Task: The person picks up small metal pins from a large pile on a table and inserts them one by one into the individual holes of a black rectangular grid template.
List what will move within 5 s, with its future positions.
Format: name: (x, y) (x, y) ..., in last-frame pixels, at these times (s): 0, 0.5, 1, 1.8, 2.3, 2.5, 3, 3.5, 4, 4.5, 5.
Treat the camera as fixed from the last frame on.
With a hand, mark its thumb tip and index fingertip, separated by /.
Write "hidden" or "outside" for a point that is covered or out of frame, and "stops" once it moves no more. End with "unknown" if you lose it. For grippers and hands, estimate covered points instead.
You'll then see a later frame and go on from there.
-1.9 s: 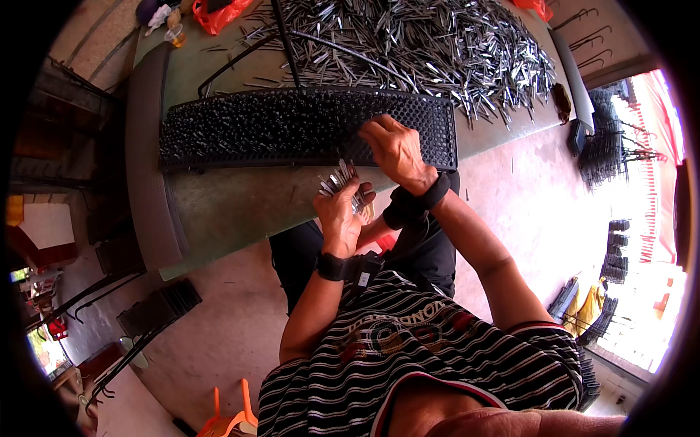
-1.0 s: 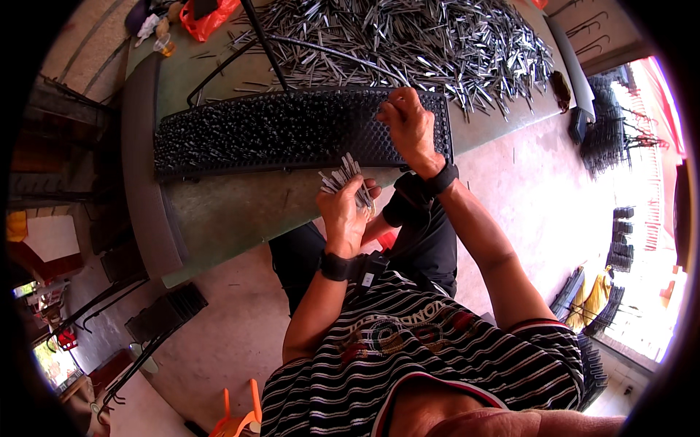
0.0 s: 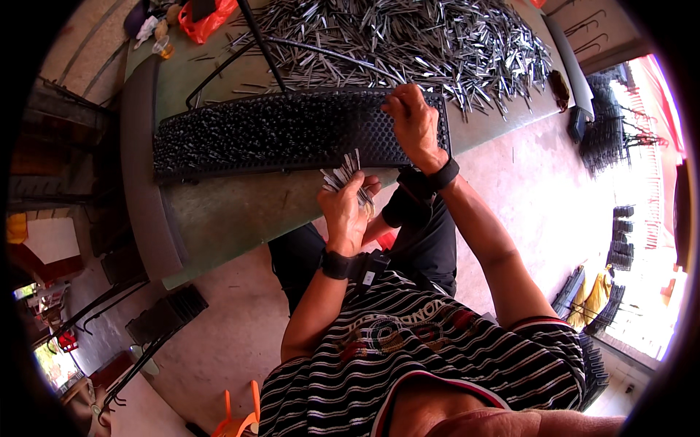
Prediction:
bunch of metal pins: (346, 176) (347, 175) (343, 180) (350, 180) (344, 182) (341, 182) (338, 183) (333, 185) (332, 186) (331, 186) (339, 182)
left hand: (362, 174)/(357, 166) (365, 172)/(359, 165) (357, 173)/(355, 167) (366, 174)/(362, 167) (360, 178)/(357, 169) (358, 177)/(356, 169) (356, 178)/(352, 169) (351, 179)/(346, 171) (349, 183)/(345, 172) (349, 182)/(346, 174) (356, 180)/(353, 167)
right hand: (395, 99)/(396, 95) (369, 146)/(373, 141) (389, 104)/(390, 95) (374, 150)/(374, 148) (376, 116)/(378, 112) (370, 121)/(374, 118) (366, 131)/(367, 122) (355, 143)/(358, 137) (358, 137)/(360, 129) (354, 152)/(356, 147) (382, 114)/(387, 110)

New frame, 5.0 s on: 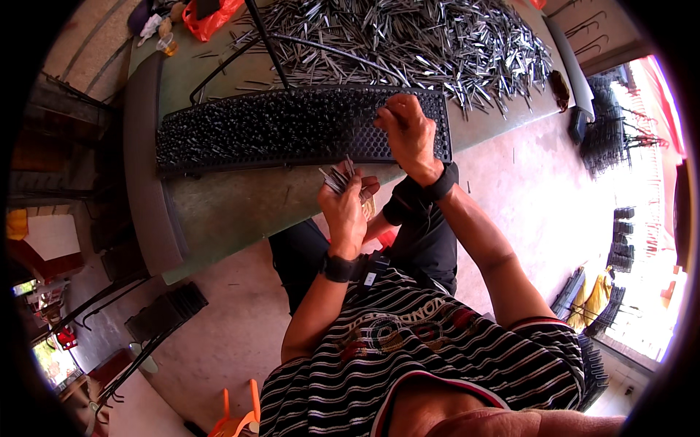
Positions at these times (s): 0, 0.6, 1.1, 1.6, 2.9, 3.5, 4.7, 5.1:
right hand: (383, 111)/(388, 106) (376, 125)/(371, 121) (373, 121)/(373, 117) (385, 116)/(386, 111) (369, 127)/(372, 120) (367, 141)/(366, 134) (365, 147)/(369, 142) (362, 137)/(362, 133)

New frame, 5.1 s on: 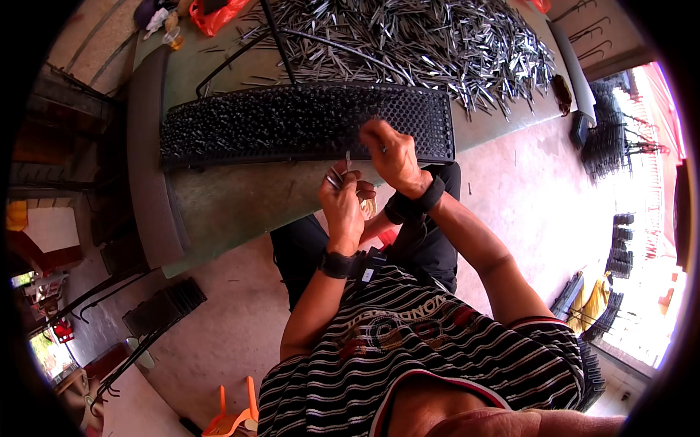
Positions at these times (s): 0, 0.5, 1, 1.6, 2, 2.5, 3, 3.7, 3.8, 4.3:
bunch of metal pins: (338, 175) (361, 161) (362, 154) (368, 159) (365, 162) (364, 153) (378, 151) (386, 153) (383, 153) (373, 156)
left hand: (352, 174)/(352, 162) (378, 158)/(370, 145) (367, 163)/(368, 154) (379, 161)/(377, 150) (371, 164)/(369, 156) (366, 159)/(368, 154) (379, 161)/(379, 155) (384, 160)/(387, 154) (381, 161)/(384, 155) (372, 164)/(376, 158)
right hand: (367, 134)/(367, 129) (401, 115)/(401, 113) (399, 99)/(403, 96) (381, 152)/(383, 152) (417, 99)/(421, 94) (405, 91)/(406, 88) (397, 106)/(399, 104) (419, 86)/(422, 83) (417, 88)/(419, 86) (401, 106)/(401, 103)

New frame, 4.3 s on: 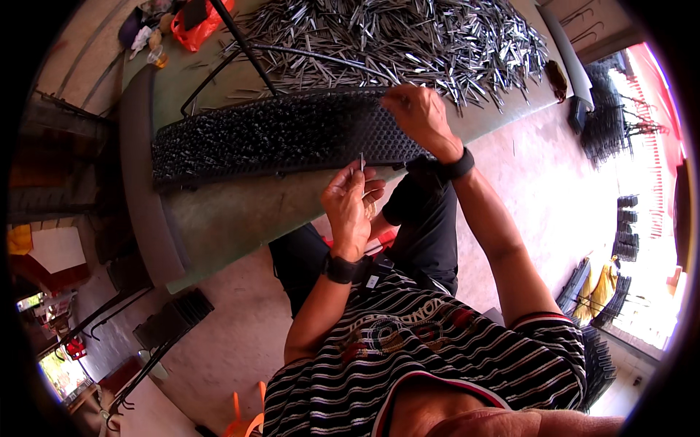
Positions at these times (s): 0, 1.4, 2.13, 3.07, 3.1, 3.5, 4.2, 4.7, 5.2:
left hand: (361, 171)/(365, 164) (341, 187)/(334, 168) (245, 217)/(244, 204) (244, 231)/(241, 218) (245, 231)/(241, 218) (246, 231)/(243, 217) (189, 233)/(175, 209) (356, 2)/outside (384, 22)/(379, 22)
right hand: (387, 109)/(387, 105) (352, 162)/(350, 163) (350, 150)/(345, 147) (345, 146)/(346, 141) (345, 145)/(347, 141) (347, 144)/(351, 138) (471, 96)/(473, 96) (520, 87)/(526, 82) (417, 43)/(432, 38)

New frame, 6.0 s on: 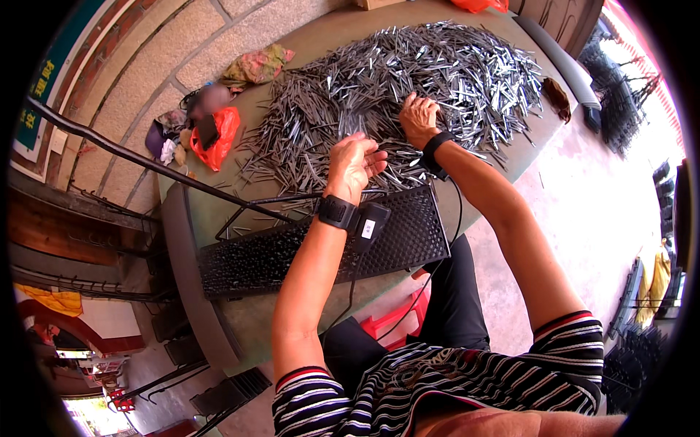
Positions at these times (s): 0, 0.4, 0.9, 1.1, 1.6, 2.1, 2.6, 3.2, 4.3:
bunch of metal pins: hidden hidden hidden hidden hidden (354, 128) (340, 132) (345, 117) (327, 107)
left hand: (370, 143)/(360, 136) (371, 144)/(364, 137) (369, 145)/(360, 137) (360, 137)/(346, 127) (366, 150)/(352, 82) (355, 146)/(347, 96) (348, 126)/(346, 130) (333, 97)/(323, 100) (338, 104)/(338, 107)
right hand: (409, 110)/(416, 95) (411, 107)/(414, 92) (414, 114)/(414, 106) (405, 113)/(402, 109) (363, 138)/(359, 128) (360, 140)/(355, 128) (383, 116)/(376, 88) (364, 112)/(360, 119) (359, 134)/(347, 129)

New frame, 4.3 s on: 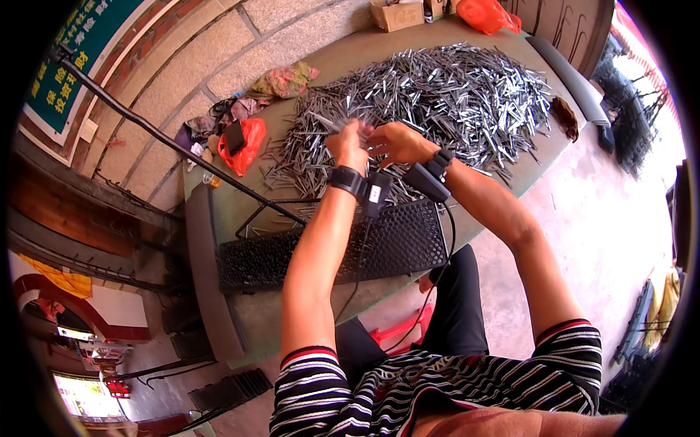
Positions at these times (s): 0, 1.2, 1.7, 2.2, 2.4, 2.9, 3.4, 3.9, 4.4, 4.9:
bunch of metal pins: (345, 125) (342, 328) (317, 323) (302, 323) (276, 318) (316, 316) (372, 268) stops
single metal pin: hidden (336, 308) (318, 303) (317, 303) hidden hidden hidden hidden hidden hidden
left hand: (354, 122)/(354, 125) (355, 326)/(355, 325) (324, 317)/(329, 314) (304, 310)/(303, 309) (282, 306)/(280, 308) (324, 308)/(324, 299) (389, 266)/(386, 260) (386, 262)/(384, 256) stops
right hand: (371, 149)/(361, 145) (323, 307)/(329, 300) (322, 296)/(323, 295) (328, 319)/(324, 312) (325, 308)/(321, 301) (373, 277)/(374, 276) (416, 204)/(416, 199) (405, 201)/(405, 196) stops

